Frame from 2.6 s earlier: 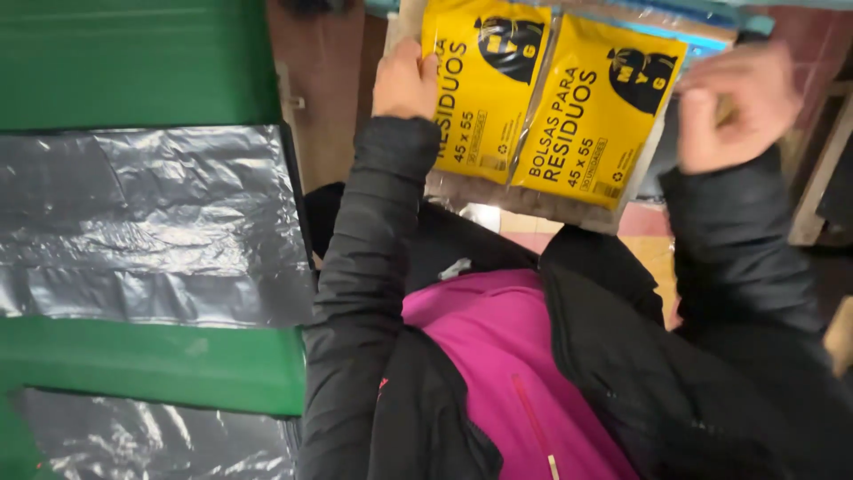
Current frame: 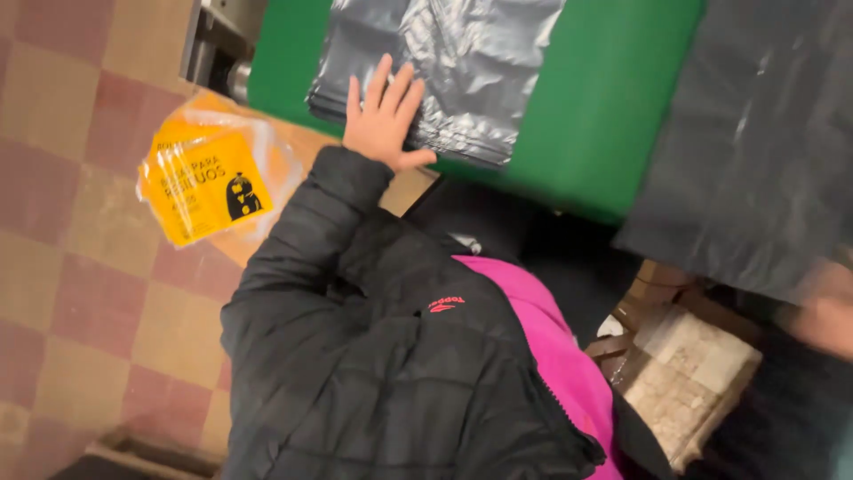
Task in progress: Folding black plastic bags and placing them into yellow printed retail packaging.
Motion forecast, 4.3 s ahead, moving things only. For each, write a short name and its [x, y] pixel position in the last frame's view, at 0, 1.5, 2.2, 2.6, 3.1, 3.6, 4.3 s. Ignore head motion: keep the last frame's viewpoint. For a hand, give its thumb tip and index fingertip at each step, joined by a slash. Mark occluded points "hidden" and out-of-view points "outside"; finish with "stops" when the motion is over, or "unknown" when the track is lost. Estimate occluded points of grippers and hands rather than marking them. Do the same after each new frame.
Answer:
stack of black plastic bags: [437, 69] outside outside [471, 46] [497, 53] [492, 75] [501, 88]
left hand: [434, 162]/[423, 90] outside outside outside [449, 62]/[453, 20] [419, 144]/[414, 131] [472, 62]/[460, 25]

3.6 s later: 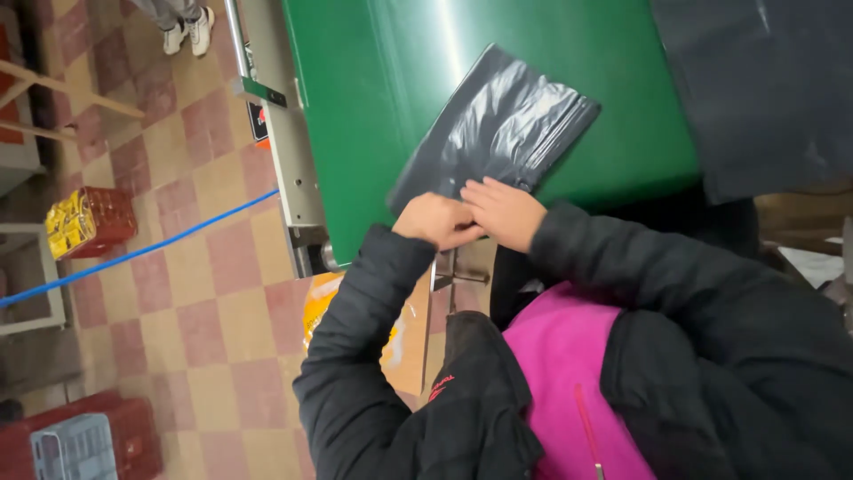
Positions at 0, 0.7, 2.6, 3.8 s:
stack of black plastic bags: [766, 93] [766, 93] [717, 47] [722, 33]
left hand: [473, 221]/[464, 213] [475, 135]/[449, 119] [602, 10]/[591, 36] [688, 117]/[679, 39]
right hand: [486, 225]/[465, 196] [655, 222]/[634, 218] unknown

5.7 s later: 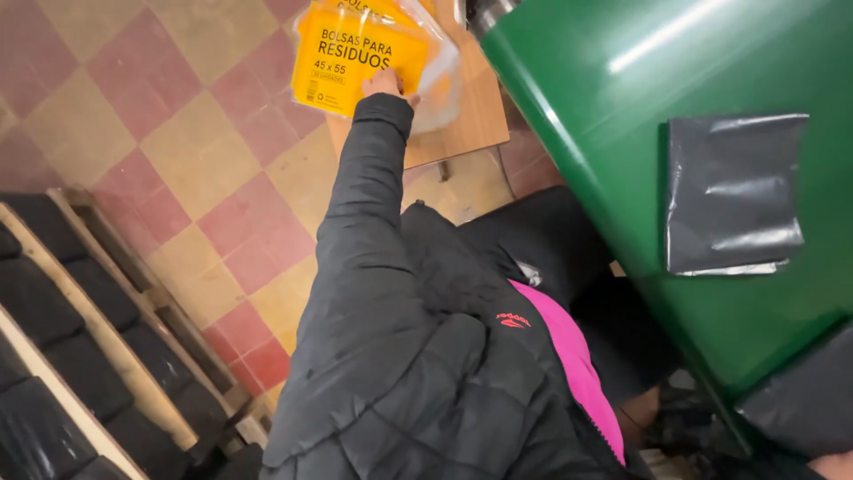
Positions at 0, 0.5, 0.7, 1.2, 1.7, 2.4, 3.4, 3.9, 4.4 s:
stack of black plastic bags: hidden hidden hidden [812, 408] [713, 458] [750, 418] [732, 449] outside hidden
yellow printed packaging sleeve: [360, 60] [360, 63] [362, 24] outside outside outside [818, 388] [698, 421] outside
left hand: [413, 93]/[399, 80] [404, 75]/[399, 75] [365, 36]/[363, 39] outside [790, 379]/[800, 372] [810, 423]/[841, 421] [759, 367]/[765, 357] [681, 423]/[691, 412] outside

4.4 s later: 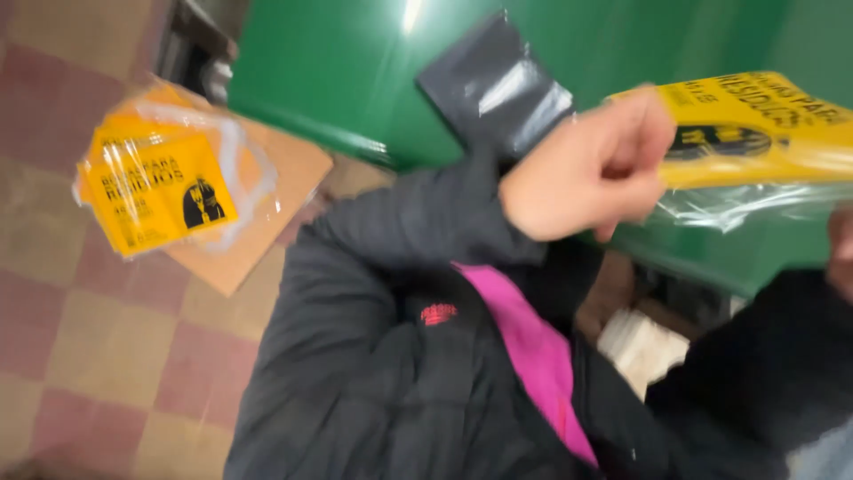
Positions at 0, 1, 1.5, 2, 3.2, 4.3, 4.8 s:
stack of black plastic bags: [493, 91] [508, 67] [552, 69] [538, 51] [491, 26] [565, 230] [568, 182]
yellow printed packaging sleeve: [740, 140] [718, 148] stops
yellow printed packaging sleeve: [160, 189] [160, 189] [160, 189] hidden [121, 181] [513, 31] [517, 36]
left hand: [656, 166]/[646, 140] [126, 91]/[124, 95] [87, 125]/[84, 139] unknown

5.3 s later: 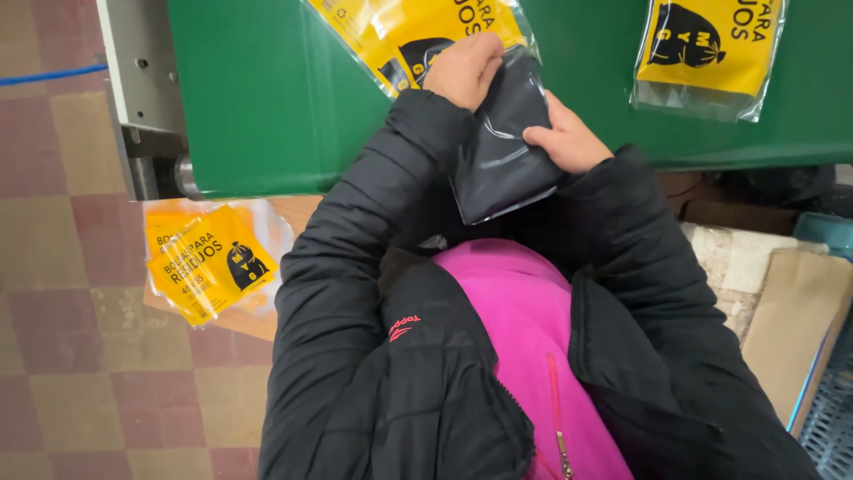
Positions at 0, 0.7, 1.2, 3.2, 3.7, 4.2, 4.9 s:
stack of black plastic bags: [504, 140] [494, 178] [533, 273] hidden hidden hidden hidden
yellow printed packaging sleeve: [709, 43] [709, 43] [709, 43] hidden hidden [728, 380] [615, 313]
yellow printed packaging sleeve: [460, 29] [471, 50] [543, 188] hidden hidden [790, 337] [691, 327]
yellow printed packaging sleeve: [363, 37] [363, 37] [363, 37] [284, 230] [299, 152] [299, 152] hidden
left hand: [500, 68]/[499, 56] [432, 145]/[427, 143] [463, 245]/[455, 240] [220, 224]/[206, 223] [162, 164]/[133, 148] [641, 318]/[717, 289] [645, 280]/[650, 275]
right hand: [525, 135]/[524, 88] [541, 110]/[539, 124] [601, 245]/[582, 250] unknown

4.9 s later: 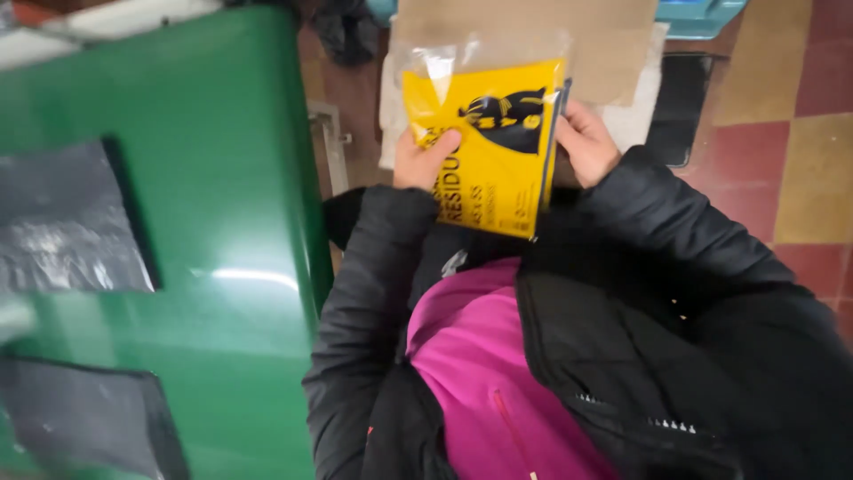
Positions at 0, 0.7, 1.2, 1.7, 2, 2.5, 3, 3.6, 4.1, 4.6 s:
yellow printed packaging sleeve: [513, 149] [616, 27] [614, 53] [612, 42] [610, 33] [607, 38] [620, 42] [603, 50] stops
yellow printed packaging sleeve: [480, 144] [462, 92] [427, 107] [397, 119] [397, 118] [390, 124] [413, 96] [435, 75] [435, 75] [445, 60]
left hand: [455, 136]/[451, 114] [385, 21]/[380, 42] [367, 31]/[337, 26] [505, 65]/outside [507, 43]/outside [587, 102]/[573, 14] [589, 77]/outside [578, 164]/[575, 115] [461, 123]/[421, 96] [426, 80]/[363, 65]
right hand: [553, 118]/[532, 105] outside [589, 91]/[611, 5] [523, 91]/outside [514, 47]/outside [585, 55]/[555, 21] unknown

